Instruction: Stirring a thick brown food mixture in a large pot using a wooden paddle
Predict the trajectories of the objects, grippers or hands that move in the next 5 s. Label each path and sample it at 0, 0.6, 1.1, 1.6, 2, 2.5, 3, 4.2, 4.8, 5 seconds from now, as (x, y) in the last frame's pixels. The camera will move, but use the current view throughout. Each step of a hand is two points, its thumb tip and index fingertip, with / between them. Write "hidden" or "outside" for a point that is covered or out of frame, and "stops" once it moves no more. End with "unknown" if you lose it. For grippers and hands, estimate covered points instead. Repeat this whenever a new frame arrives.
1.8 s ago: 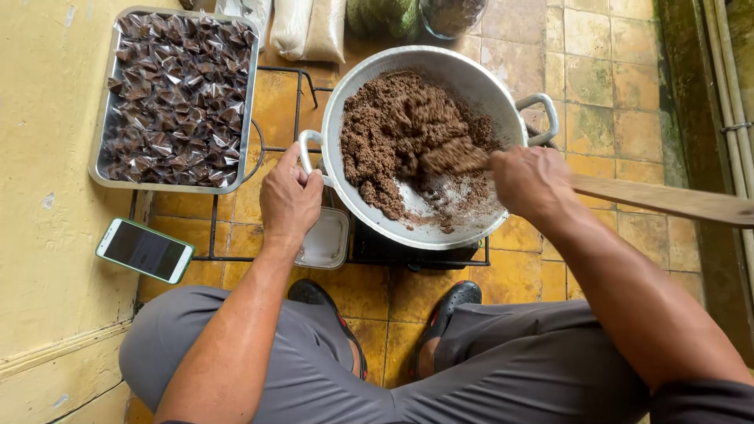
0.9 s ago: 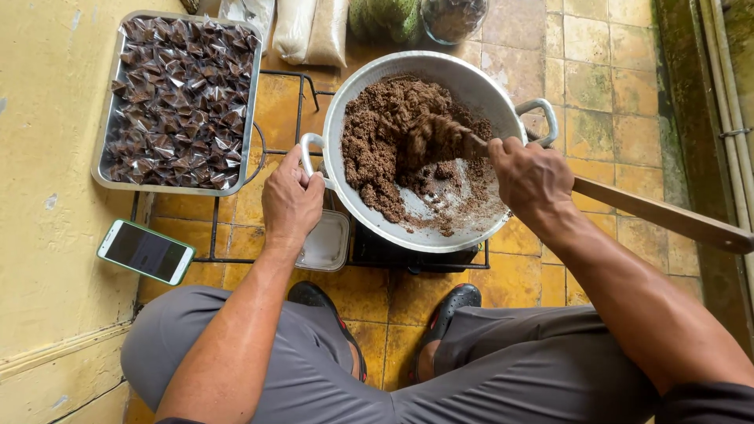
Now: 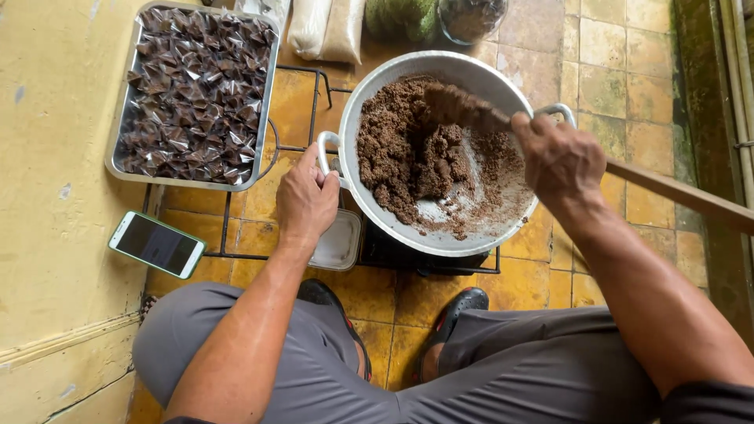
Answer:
long wooden paddle: (613, 167) (628, 191) (587, 182) (678, 219) (595, 174) (614, 232) (594, 228) (587, 231) (602, 241) (564, 239)
right hand: (533, 129)/(530, 130) (527, 168)/(524, 164) (506, 144)/(515, 147) (599, 198)/(600, 222) (514, 145)/(513, 146) (509, 214)/(518, 223) (492, 193)/(497, 197) (477, 189)/(490, 207) (494, 197)/(494, 205) (468, 204)/(477, 195)

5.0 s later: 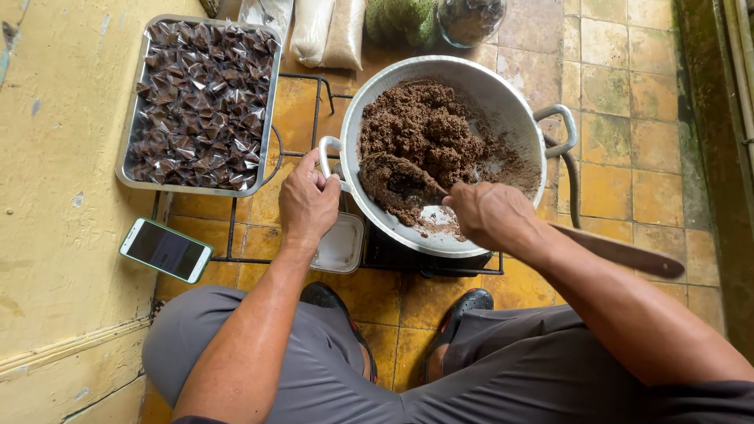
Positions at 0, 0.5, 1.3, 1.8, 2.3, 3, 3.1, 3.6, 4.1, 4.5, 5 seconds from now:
long wooden paddle: (564, 236) (621, 212) (605, 221) (561, 146) (587, 178) (560, 174) (565, 182) (537, 165) (593, 175) (539, 178) (598, 170)
right hand: (467, 203)/(477, 195) (528, 178)/(547, 201) (503, 194)/(495, 190) (486, 122)/(485, 129) (500, 172)/(498, 172) (479, 162)/(473, 164) (486, 174)/(478, 177) (461, 143)/(457, 142) (513, 158)/(499, 157) (473, 146)/(473, 150) (524, 136)/(520, 144)

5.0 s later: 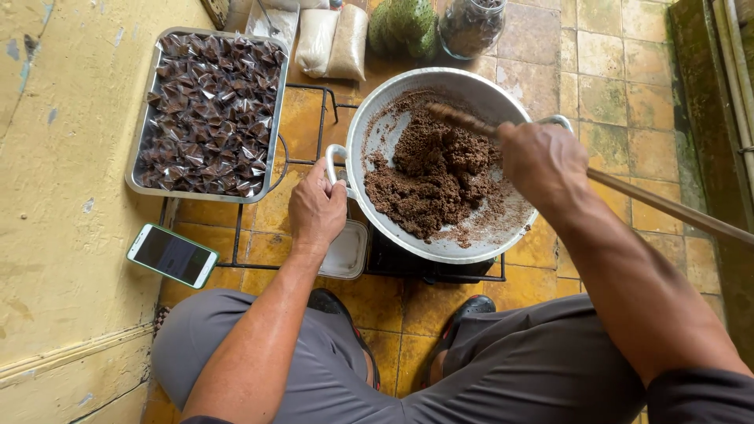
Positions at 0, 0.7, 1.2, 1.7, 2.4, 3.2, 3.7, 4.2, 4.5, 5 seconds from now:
long wooden paddle: (597, 175) (604, 187) (538, 204) (557, 163) (573, 215) (555, 193) (635, 203) (560, 219) (624, 239) (560, 209)
right hand: (525, 143)/(521, 151) (521, 158)/(515, 166) (460, 178)/(463, 179) (494, 131)/(493, 137) (483, 193)/(481, 196) (486, 172)/(479, 169) (545, 158)/(557, 165) (483, 193)/(478, 190) (522, 201)/(512, 200) (493, 195)/(480, 190)

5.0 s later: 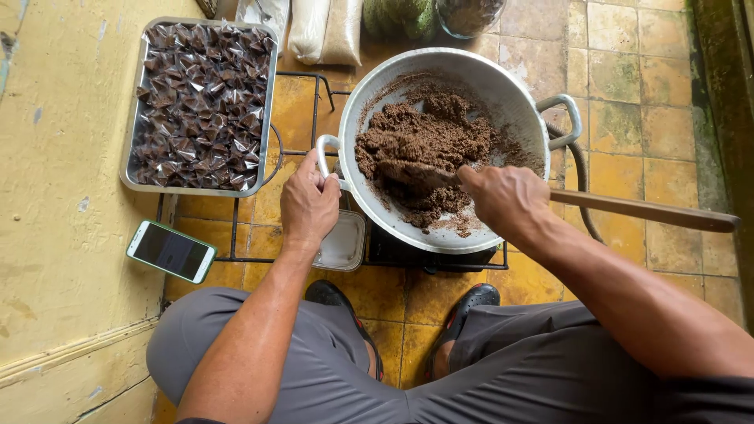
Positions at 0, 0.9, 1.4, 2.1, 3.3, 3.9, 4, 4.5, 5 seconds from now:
long wooden paddle: (561, 197) (638, 184) (597, 212) (622, 216) (640, 214) (609, 181) (633, 189) (603, 195) (626, 193)
left hand: (330, 176)/(312, 151) (333, 173)/(327, 175) (335, 173)/(318, 149) stops
right hand: (490, 183)/(478, 178) (546, 143)/(549, 142) (498, 183)/(510, 192) (522, 174)/(532, 190) (533, 165)/(547, 188) (498, 157)/(515, 161) (513, 161)/(532, 161) (515, 185)/(514, 191) (529, 169)/(533, 177)

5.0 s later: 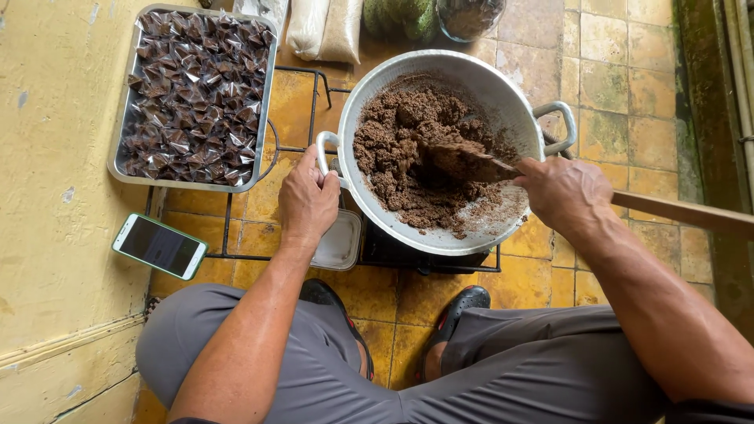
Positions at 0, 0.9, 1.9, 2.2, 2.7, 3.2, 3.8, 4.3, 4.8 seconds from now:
long wooden paddle: (620, 199) (600, 181) (601, 281) (526, 277) (555, 275) (510, 242) (618, 295) (533, 271) (545, 242)
left hand: (329, 174)/(312, 148) (340, 179)/(320, 157) (319, 162)/(314, 158) (327, 164)/(319, 163) stops
right hand: (527, 173)/(530, 181) (515, 162)/(520, 177) (512, 244)/(507, 244) (464, 227)/(460, 215) (494, 221)/(490, 231) (436, 183)/(436, 173) (495, 263)/(500, 256) (458, 209)/(458, 220) (487, 179)/(489, 195)

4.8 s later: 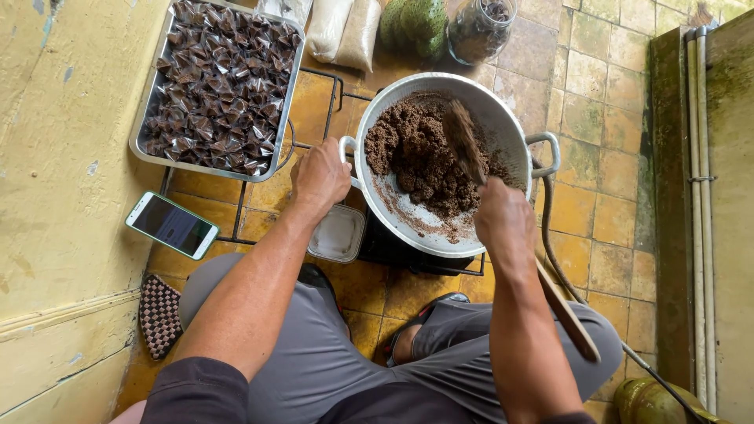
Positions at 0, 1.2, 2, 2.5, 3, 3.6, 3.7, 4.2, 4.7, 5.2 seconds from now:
long wooden paddle: (530, 251) (541, 254) (513, 254) (580, 298) (525, 281) (593, 297) (568, 300) (523, 270) (541, 227) (576, 270)
right hand: (487, 192)/(486, 205) (478, 224)/(473, 214) (463, 206)/(457, 209) (518, 229)/(513, 236) (473, 222)/(474, 225) (509, 266)/(502, 262) (494, 264)/(484, 256) (468, 214)/(463, 215) (487, 171)/(488, 176) (501, 239)/(490, 227)

